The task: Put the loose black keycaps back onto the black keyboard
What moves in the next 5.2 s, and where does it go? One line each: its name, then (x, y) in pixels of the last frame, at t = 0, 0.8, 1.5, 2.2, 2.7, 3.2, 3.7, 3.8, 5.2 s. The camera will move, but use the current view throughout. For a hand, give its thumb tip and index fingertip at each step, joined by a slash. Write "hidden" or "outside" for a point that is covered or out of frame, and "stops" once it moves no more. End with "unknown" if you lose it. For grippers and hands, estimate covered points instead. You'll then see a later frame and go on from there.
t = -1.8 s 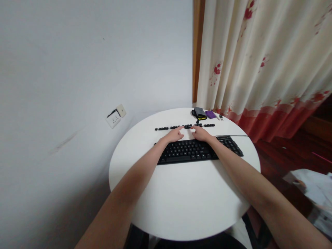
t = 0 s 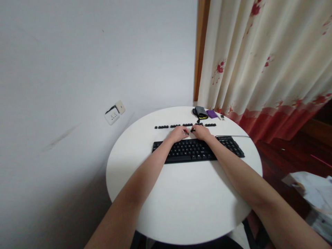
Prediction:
black keycap: (186, 132) (187, 131) (199, 141) (199, 141) (199, 140) (200, 140) (199, 140) hidden hidden
black keycap: (193, 130) (199, 129) (205, 133) (203, 139) (202, 139) (201, 139) (201, 140) (201, 139) hidden
left hand: (188, 136)/(189, 134) (191, 133)/(192, 132) (198, 143)/(200, 142) (198, 143)/(199, 142) (198, 143)/(199, 142) (198, 142)/(198, 142) (193, 144)/(198, 144) (192, 142)/(199, 144) (197, 130)/(197, 125)
right hand: (193, 132)/(192, 131) (199, 130)/(198, 130) (203, 136)/(203, 136) (203, 142)/(202, 141) (202, 141)/(203, 141) (202, 142)/(201, 139) (202, 143)/(201, 140) (202, 142)/(201, 140) (201, 130)/(199, 125)

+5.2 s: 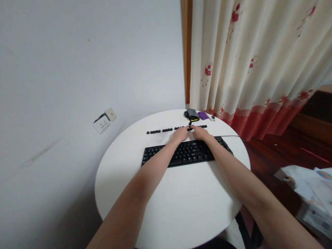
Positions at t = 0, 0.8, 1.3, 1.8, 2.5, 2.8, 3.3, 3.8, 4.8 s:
black keycap: (189, 129) hidden hidden (197, 142) (197, 142) (198, 143) (200, 143) hidden hidden
black keycap: (192, 129) (196, 132) (197, 132) (202, 134) (203, 141) (202, 141) (203, 140) hidden hidden
left hand: (188, 133)/(189, 128) (200, 142)/(199, 140) (200, 142)/(201, 141) (200, 143)/(201, 144) (200, 143)/(201, 145) (199, 144)/(201, 146) (201, 144)/(200, 147) (201, 143)/(204, 139) (199, 140)/(196, 134)
right hand: (193, 133)/(191, 128) (195, 136)/(194, 136) (197, 136)/(194, 136) (202, 136)/(199, 136) (205, 143)/(202, 142) (204, 143)/(202, 141) (204, 144)/(202, 140) (204, 130)/(204, 132) (201, 131)/(200, 132)

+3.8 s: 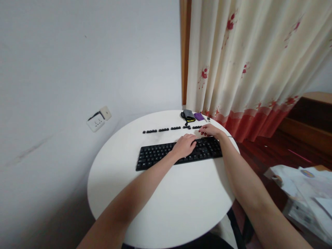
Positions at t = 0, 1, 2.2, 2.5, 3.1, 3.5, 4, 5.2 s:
left hand: (196, 143)/(199, 140) (195, 140)/(192, 134) (191, 133)/(192, 133) (196, 133)/(196, 133) (204, 140)/(204, 141) (203, 141)/(203, 142) stops
right hand: (200, 131)/(199, 133) (197, 131)/(196, 133) (197, 134)/(196, 133) (198, 133)/(197, 133) (200, 130)/(200, 129) (203, 134)/(202, 132) (207, 142)/(205, 141) (208, 141)/(208, 144)

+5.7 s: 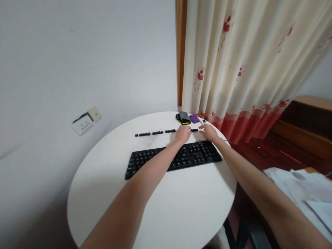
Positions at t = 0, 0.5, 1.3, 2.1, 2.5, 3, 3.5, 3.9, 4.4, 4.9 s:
black keycap: (192, 130) (193, 129) (203, 143) (203, 144) (202, 144) (202, 144) (203, 142) (204, 144) hidden hidden
black keycap: (197, 130) (196, 129) (211, 141) (207, 142) (209, 140) (209, 142) (210, 141) (210, 142) hidden hidden
left hand: (191, 132)/(191, 129) (193, 132)/(194, 131) (205, 144)/(207, 144) (204, 145)/(206, 145) (204, 144)/(206, 145) (204, 145)/(206, 145) (205, 143)/(205, 143) (206, 144)/(206, 144) (206, 146)/(207, 147) (208, 148)/(205, 149)
right hand: (200, 131)/(199, 128) (195, 132)/(193, 131) (211, 145)/(207, 144) (210, 144)/(206, 146) (211, 142)/(209, 140) (211, 143)/(209, 143) (213, 144)/(209, 145) (212, 144)/(209, 145) (212, 146)/(208, 144) (209, 146)/(209, 148)

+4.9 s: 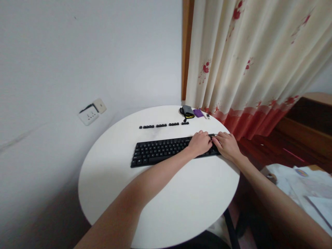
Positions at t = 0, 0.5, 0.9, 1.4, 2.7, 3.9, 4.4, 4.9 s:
black keycap: (141, 127) (141, 127) (141, 127) (141, 127) (141, 127) (134, 138) (145, 144) (147, 149)
black keycap: (144, 127) (144, 127) (144, 127) (144, 127) (144, 127) (142, 130) (156, 141) (155, 146)
left hand: (212, 141)/(209, 142) (210, 141)/(209, 143) (188, 127)/(192, 128) (138, 138)/(138, 142) (134, 134)/(136, 130) (135, 140)/(136, 139) (143, 145)/(146, 143) (145, 151)/(149, 149)
right hand: (213, 139)/(213, 141) (212, 141)/(213, 145) (214, 141)/(212, 136) (221, 139)/(215, 137) (206, 136)/(205, 132) (142, 131)/(143, 131) (154, 144)/(154, 142) (155, 146)/(153, 148)

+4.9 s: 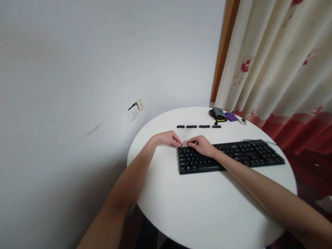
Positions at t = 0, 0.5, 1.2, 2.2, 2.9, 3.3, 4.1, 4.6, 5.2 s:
left hand: (180, 147)/(182, 146) (179, 147)/(182, 146) (179, 148)/(182, 147) (180, 147)/(182, 148) (183, 151)/(183, 149) (182, 151)/(182, 149) (183, 146)/(182, 146) (181, 129)/(179, 122) (180, 131)/(181, 129)
right hand: (188, 144)/(186, 146) (188, 145)/(186, 145) (188, 145)/(186, 146) (188, 145)/(186, 146) (189, 147)/(186, 147) (188, 148)/(187, 149) (188, 146)/(190, 150) stops

